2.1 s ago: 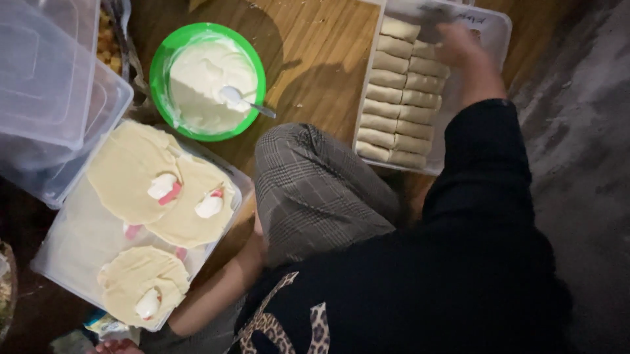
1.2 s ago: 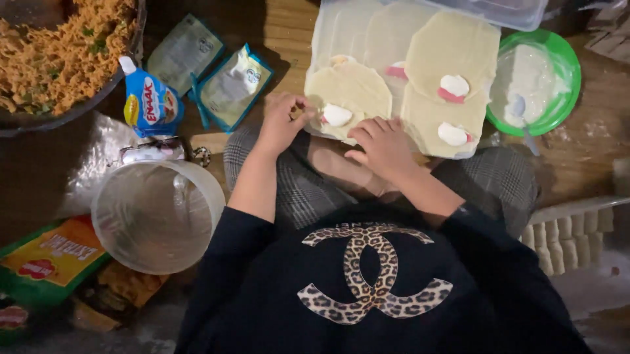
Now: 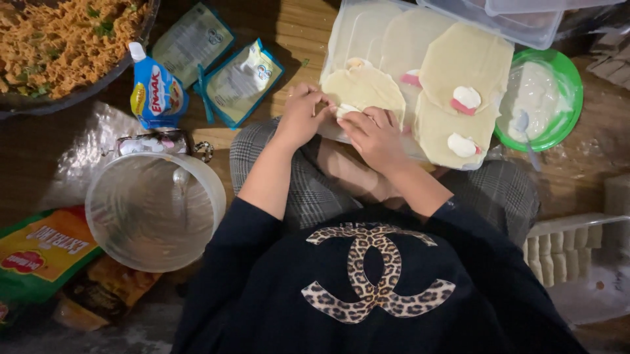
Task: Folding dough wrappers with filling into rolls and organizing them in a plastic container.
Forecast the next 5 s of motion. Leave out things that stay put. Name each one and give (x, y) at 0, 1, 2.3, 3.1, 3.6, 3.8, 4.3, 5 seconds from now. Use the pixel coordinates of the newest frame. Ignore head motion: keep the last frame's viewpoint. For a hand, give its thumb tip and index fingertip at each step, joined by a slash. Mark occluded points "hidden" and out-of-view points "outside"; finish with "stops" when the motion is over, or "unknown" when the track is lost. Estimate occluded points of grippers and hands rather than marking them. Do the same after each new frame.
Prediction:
filled dough wrapper: (362, 94) (373, 100) (366, 97) (368, 96) (367, 95) (368, 95) (369, 90) (375, 77)
left hand: (331, 106)/(328, 107) (343, 126)/(347, 118) (341, 131)/(348, 112) (347, 127)/(346, 112) (353, 111)/(352, 98) (356, 111)/(349, 98) (354, 112)/(351, 94) (363, 71)/(366, 73)
right hand: (347, 130)/(342, 122) (389, 153)/(394, 126) (358, 134)/(362, 115) (360, 128)/(364, 115) (367, 121)/(370, 107) (373, 114)/(372, 108) (372, 112)/(376, 106) (390, 84)/(382, 78)

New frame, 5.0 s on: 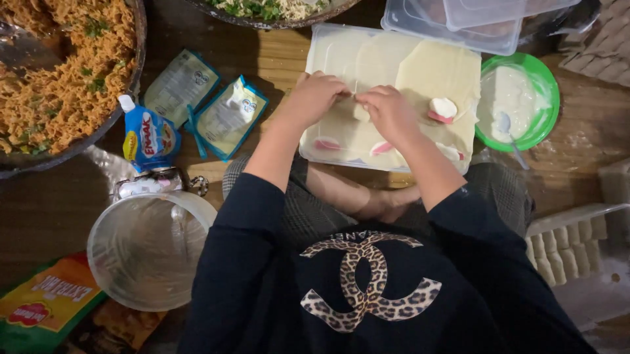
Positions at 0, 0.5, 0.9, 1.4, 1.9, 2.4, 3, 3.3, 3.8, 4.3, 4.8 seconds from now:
filled dough wrapper: (352, 99) (352, 108) (357, 104) (365, 95) (390, 131) (438, 146) (487, 138) (531, 168) outside (618, 253) (615, 242)
left hand: (339, 96)/(342, 98) (342, 115)/(342, 101) (340, 102)/(342, 90) (352, 106)/(356, 77) (382, 132)/(398, 112) (427, 138)/(444, 132) (467, 163)/(483, 115) (574, 205)/(577, 149) (403, 167)/(402, 154) (535, 192)/(531, 189) (347, 146)/(334, 143)
right hand: (367, 105)/(359, 100) (357, 118)/(357, 102) (367, 116)/(364, 97) (370, 107)/(370, 87) (398, 179)/(406, 110) (427, 220)/(429, 133) (489, 147)/(479, 111) (516, 171)/(511, 154) (629, 259)/outside (609, 256)/(620, 248) (620, 217)/outside

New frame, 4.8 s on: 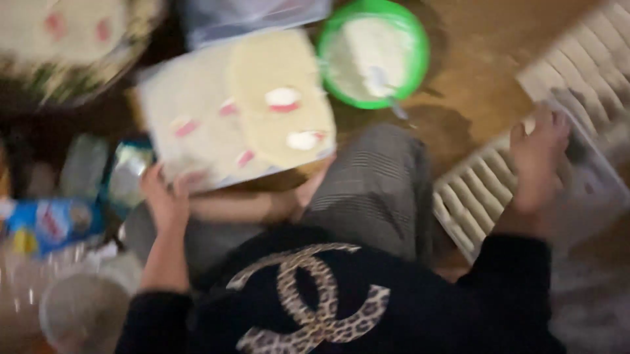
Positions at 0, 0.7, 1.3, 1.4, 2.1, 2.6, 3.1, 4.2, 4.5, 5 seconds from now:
filled dough wrapper: (547, 152) (516, 140) stops
filled dough wrapper: (274, 74) (274, 74) (268, 90) (268, 90) (266, 92) (266, 90) (268, 85) (269, 85) (277, 84) (263, 85)
lidded plastic container used as work surface: (236, 110) (212, 123) stops
left hand: (182, 175)/(179, 175) (125, 162)/(119, 160) (256, 137)/(249, 133) (256, 136)/(248, 132) (247, 130)/(241, 133) (261, 142)/(248, 127) (249, 108)/(247, 107) (236, 118)/(241, 119) (261, 127)/(260, 110) (219, 102)/(218, 88)
right hand: (518, 129)/(532, 109) (252, 156)/(276, 143) (274, 126)/(278, 122) (275, 125)/(280, 121) (281, 113)/(282, 113) (280, 107)/(281, 106) (278, 98)/(278, 98) (299, 110)/(289, 95) (296, 109)/(294, 106) (261, 106)/(260, 109)

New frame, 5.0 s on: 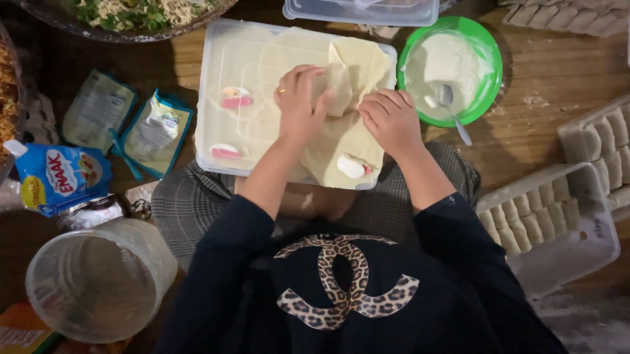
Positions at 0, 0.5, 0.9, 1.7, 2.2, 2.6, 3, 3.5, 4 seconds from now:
left hand: (330, 91)/(325, 74) (327, 103)/(323, 92) (358, 126)/(357, 105) (354, 131)/(356, 108) (366, 110)/(358, 94) (361, 105)/(352, 85) (367, 115)/(356, 81) (345, 120)/(341, 93) (333, 109)/(338, 87)
right hand: (365, 105)/(362, 107) (353, 112)/(352, 102) (375, 93)/(373, 84) (380, 62)/(368, 41) (374, 63)/(380, 62) (379, 63)/(383, 63) (373, 62)/(381, 60) (353, 109)/(355, 91) (353, 105)/(355, 91)

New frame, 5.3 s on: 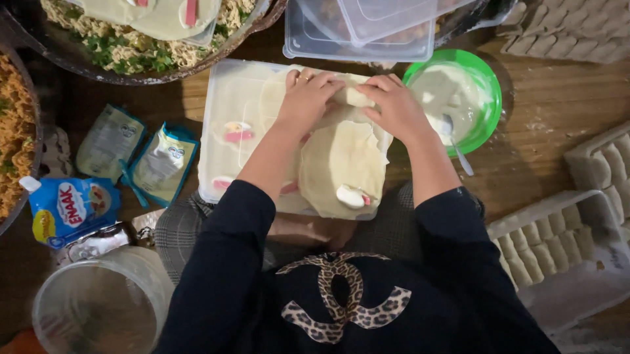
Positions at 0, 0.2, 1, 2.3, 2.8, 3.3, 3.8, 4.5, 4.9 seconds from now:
filled dough wrapper: (352, 92) (355, 94) (363, 86) (382, 187) (610, 253) (554, 317) hidden hidden hidden
filled dough wrapper: (343, 168) (343, 168) (343, 168) (343, 168) (343, 168) (343, 168) (343, 168) (342, 188) (336, 181)
left hand: (334, 105)/(340, 89) (335, 108)/(339, 95) (346, 84)/(351, 77) (313, 144)/(400, 150) (562, 298)/(543, 286) (391, 244)/(396, 233) (326, 202)/(335, 198) (331, 212)/(326, 206) (328, 188)/(323, 186)
right hand: (366, 107)/(360, 91) (367, 106)/(364, 95) (378, 86)/(375, 79) (388, 225)/(412, 154) outside/(618, 249) (551, 310)/(558, 319) (534, 295)/(550, 301) (368, 211)/(374, 208) (372, 183)/(374, 183)

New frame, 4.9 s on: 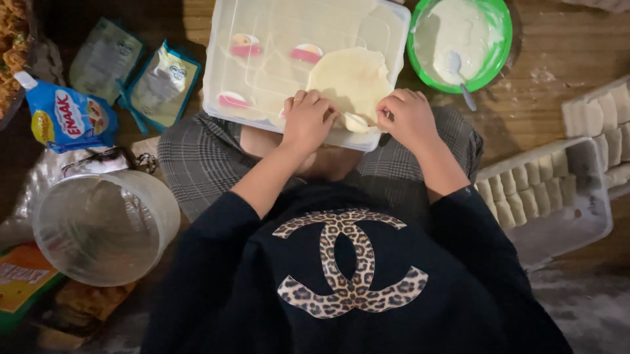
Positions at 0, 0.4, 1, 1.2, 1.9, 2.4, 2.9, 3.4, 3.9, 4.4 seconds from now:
left hand: (335, 116)/(329, 114) (334, 114)/(329, 112) (326, 113)/(323, 105) (314, 130)/(309, 117) (345, 131)/(348, 128) (340, 133)/(338, 104) (349, 135)/(348, 103) (345, 130)/(346, 111) (357, 137)/(357, 101) (345, 131)/(346, 105)
right hand: (380, 112)/(381, 112) (379, 121)/(380, 116) (348, 128)/(339, 122) (363, 120)/(348, 103) (384, 114)/(386, 110) (360, 117)/(362, 114) (365, 108)/(365, 96) (359, 124)/(358, 108) (364, 110)/(374, 91) (358, 127)/(369, 99)

